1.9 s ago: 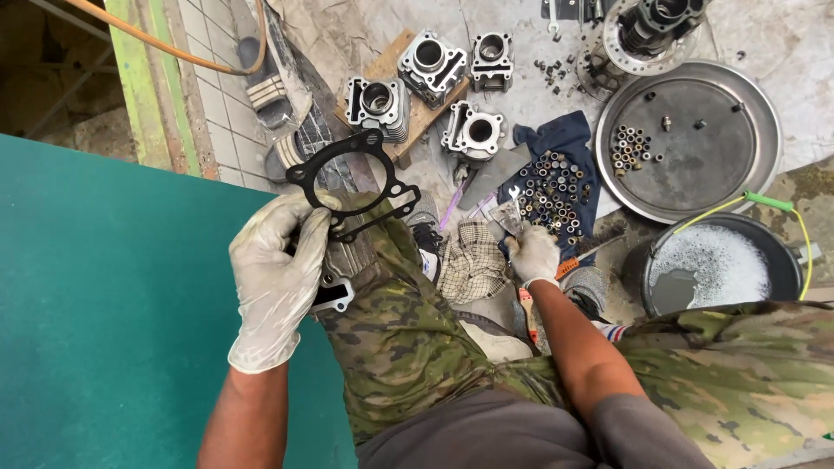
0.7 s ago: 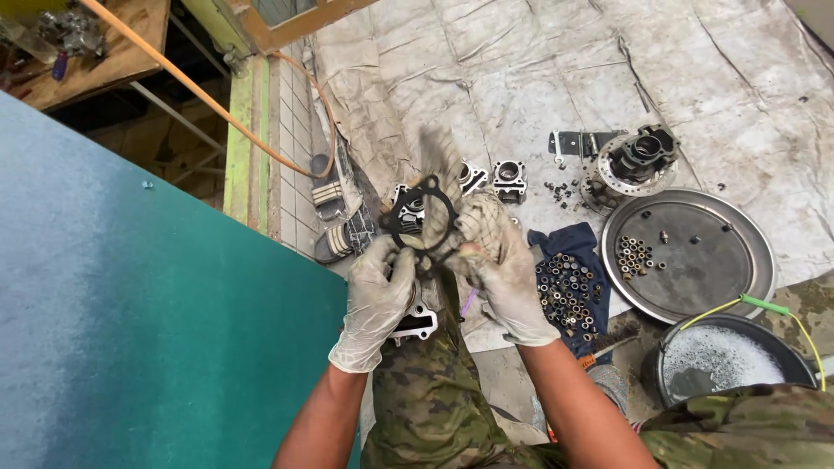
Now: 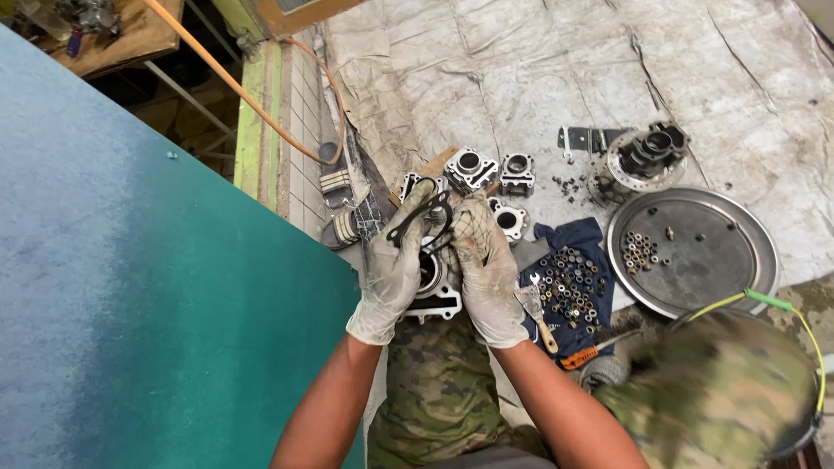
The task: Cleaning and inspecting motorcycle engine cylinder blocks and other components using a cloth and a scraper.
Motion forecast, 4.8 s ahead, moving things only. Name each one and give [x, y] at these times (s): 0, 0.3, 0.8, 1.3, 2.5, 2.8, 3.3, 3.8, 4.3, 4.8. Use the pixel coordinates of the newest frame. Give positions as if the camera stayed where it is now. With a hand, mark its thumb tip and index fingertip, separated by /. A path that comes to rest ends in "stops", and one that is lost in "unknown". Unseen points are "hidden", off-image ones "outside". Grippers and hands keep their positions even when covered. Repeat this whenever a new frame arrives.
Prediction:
black metal cylinder gasket: [425, 219] [468, 209] [531, 200] [414, 214] [449, 254] [441, 253] [445, 264] [470, 284] [456, 264] [438, 280]
beige checkered cloth: [474, 224] [528, 214] [627, 255] [652, 254] [589, 296] [566, 299] [588, 295] [562, 267] [567, 275] [593, 297]
left hand: [421, 218]/[427, 189] [463, 205]/[469, 186] [533, 202]/[542, 181] [403, 215]/[399, 186] [403, 236]/[453, 201] [391, 231]/[442, 217] [414, 256]/[437, 223] [467, 282]/[475, 255] [445, 276]/[435, 237] [396, 270]/[424, 237]
right hand: [456, 227]/[471, 209] [508, 207]/[524, 194] [667, 262]/[676, 239] [717, 218]/[723, 211] [499, 330]/[470, 324] [498, 344]/[476, 330] [487, 269]/[510, 271] [499, 276]/[512, 257] [522, 305]/[532, 296] [612, 337]/[619, 288]

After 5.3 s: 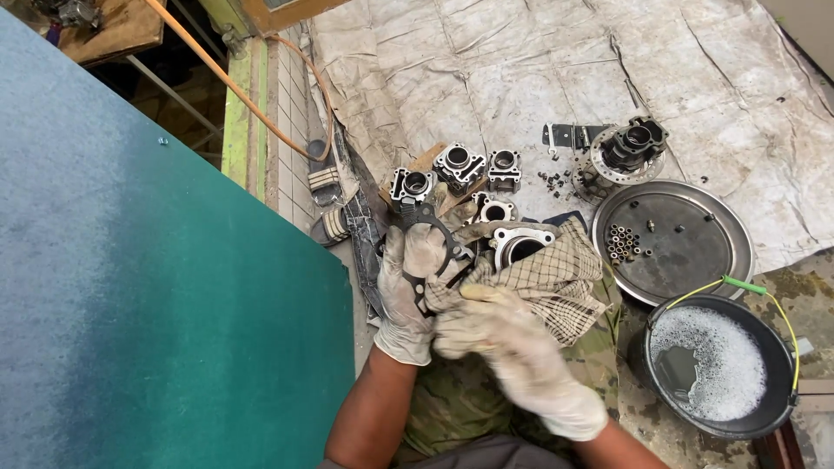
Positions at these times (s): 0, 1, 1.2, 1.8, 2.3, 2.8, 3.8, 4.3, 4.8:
black metal cylinder gasket: [429, 257] [442, 262] [437, 245] [455, 292] [440, 313] [448, 294] [444, 275] [443, 271] [421, 252]
beige checkered cloth: [541, 280] [531, 257] [534, 281] [527, 237] [538, 268] [541, 261] [547, 264] [537, 264] [535, 275]
left hand: [397, 223]/[439, 202] [392, 230]/[440, 188] [400, 243]/[403, 233] [410, 254]/[446, 245] [411, 233]/[467, 216] [389, 225]/[451, 196] [399, 235]/[434, 198] [410, 226]/[444, 197] [369, 202]/[411, 181]
right hand: [497, 322]/[467, 319] [488, 296]/[473, 260] [471, 305]/[466, 305] [527, 222]/[526, 225] [450, 274]/[458, 231] [469, 279]/[463, 265] [505, 278]/[502, 263] [495, 309]/[496, 283] [466, 335]/[483, 306]

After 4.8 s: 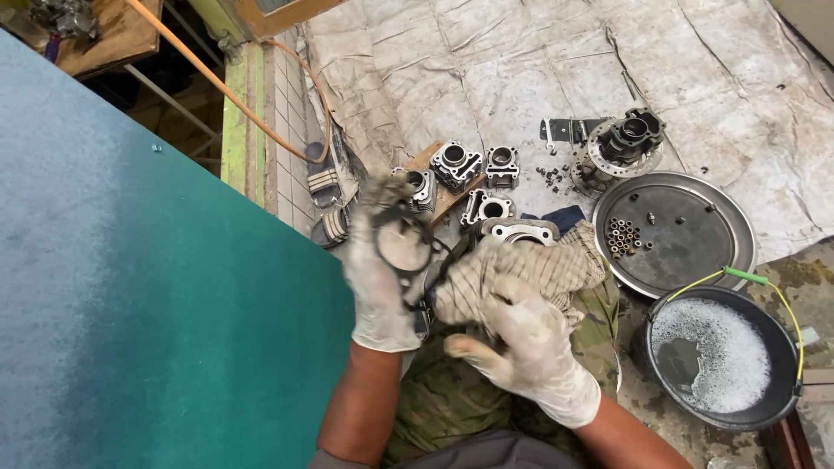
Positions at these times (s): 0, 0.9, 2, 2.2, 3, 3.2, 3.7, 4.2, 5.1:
black metal cylinder gasket: [408, 254] [433, 283] [395, 281] [382, 252] [418, 252] [424, 248] [442, 236] [445, 239] [448, 243]
beige checkered cloth: [521, 274] [517, 293] [515, 254] [510, 254] [516, 285] [522, 274] [534, 274] [540, 269] [542, 276]
left hand: [354, 207]/[397, 185] [416, 330]/[415, 199] [392, 263]/[423, 223] [388, 256]/[418, 217] [364, 229]/[417, 203] [388, 235]/[437, 216] [395, 259]/[441, 242] [444, 259]/[437, 231] [385, 243]/[440, 211]
right hand: [455, 335]/[472, 306] [467, 253]/[466, 261] [461, 270]/[457, 221] [448, 284]/[442, 234] [522, 271]/[566, 230] [430, 262]/[418, 260] [439, 248]/[430, 243] [431, 259]/[421, 250] [424, 271]/[415, 260]

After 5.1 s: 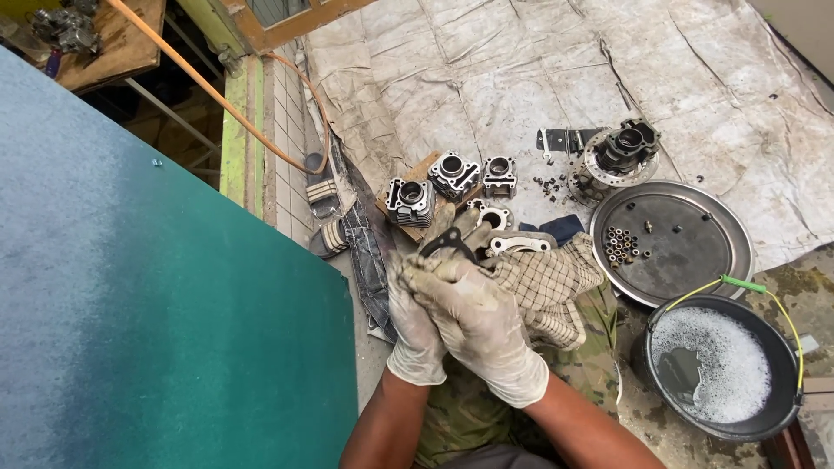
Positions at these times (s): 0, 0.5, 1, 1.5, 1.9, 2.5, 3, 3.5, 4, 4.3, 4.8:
black metal cylinder gasket: [447, 254] [401, 258] [404, 250] [426, 259] [380, 233] [408, 260] [406, 274] [427, 308] [447, 271] [459, 249] [467, 250]
beige checkered cloth: [541, 289] [517, 288] [523, 289] [507, 269] [524, 298] [519, 286] [511, 296] [511, 279] [513, 278] [515, 297] [510, 301]
left hand: [384, 254]/[438, 223] [340, 229]/[394, 184] [330, 219]/[397, 193] [393, 259]/[407, 206] [327, 225]/[367, 184] [402, 260]/[402, 236] [344, 257]/[397, 210] [391, 254]/[439, 234] [391, 255]/[400, 208] [430, 264]/[387, 221] [417, 272]/[405, 232]
right hand: [423, 283]/[413, 273] [446, 331]/[432, 321] [441, 312]/[425, 295] [506, 233]/[496, 207] [462, 307]/[447, 282] [445, 314]/[431, 288] [561, 269]/[564, 247] [445, 288]/[436, 263] [450, 308]/[454, 305] [482, 288]/[484, 281] [489, 288]/[486, 285]

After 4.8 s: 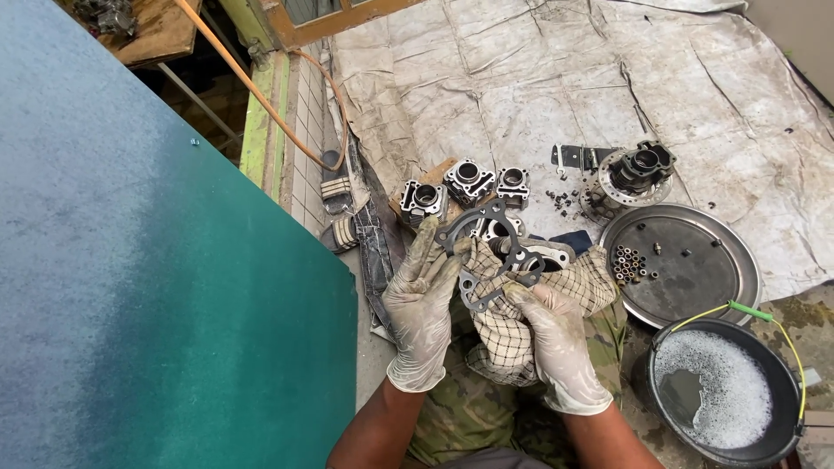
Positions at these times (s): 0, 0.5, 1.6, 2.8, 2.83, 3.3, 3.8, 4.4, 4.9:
black metal cylinder gasket: [489, 253] [485, 256] [427, 301] [428, 290] [428, 290] [431, 296] [435, 302] [371, 281] [399, 278]
beige checkered cloth: [528, 306] [527, 308] [534, 290] [535, 297] [534, 297] [539, 290] [530, 295] [613, 302] [624, 280]
left hand: [438, 271]/[428, 231] [452, 258]/[430, 226] [412, 277]/[432, 236] [371, 269]/[432, 253] [371, 268]/[431, 254] [453, 288]/[429, 264] [389, 273]/[430, 234] [369, 241]/[404, 232] [393, 238]/[421, 211]
right hand: [508, 291]/[504, 289] [509, 295]/[507, 295] [493, 327]/[485, 329] [465, 335]/[463, 320] [466, 335]/[467, 320] [468, 275]/[469, 235] [482, 297]/[475, 261] [750, 273]/[744, 282] [663, 246]/[659, 241]

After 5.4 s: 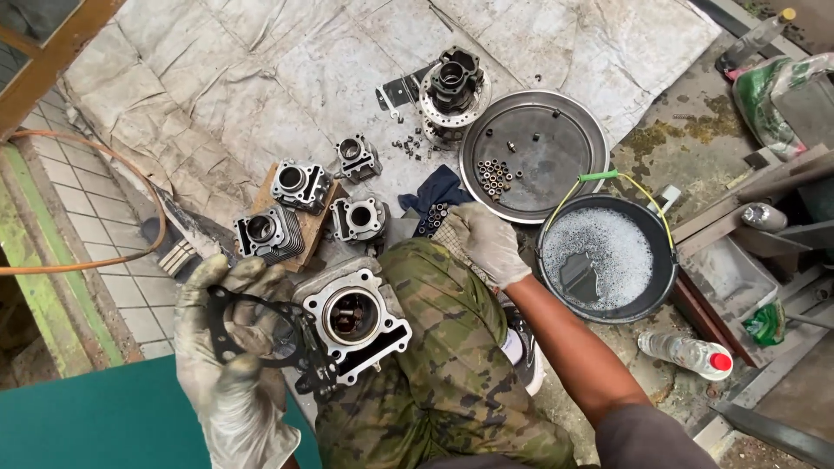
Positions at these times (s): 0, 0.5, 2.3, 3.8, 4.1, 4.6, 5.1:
black metal cylinder gasket: [267, 339] hidden [482, 202] stops
beige checkered cloth: [456, 237] [454, 254] stops
aluminium engine cylinder block: [352, 319] [354, 311] [185, 416] [259, 354] [242, 371] [230, 355] [225, 354]
left hand: [246, 361]/[218, 266] [396, 297]/[260, 203] [211, 456]/[100, 426] [305, 380]/[176, 346] [299, 402]/[161, 370] [282, 384]/[169, 338] [264, 387]/[171, 344]
right hand: [448, 225]/[455, 226] [413, 243]/[402, 228] [434, 129]/[441, 121] [423, 254]/[416, 259] [422, 237]/[419, 234] [330, 351]/[279, 324] [239, 436]/[232, 368]

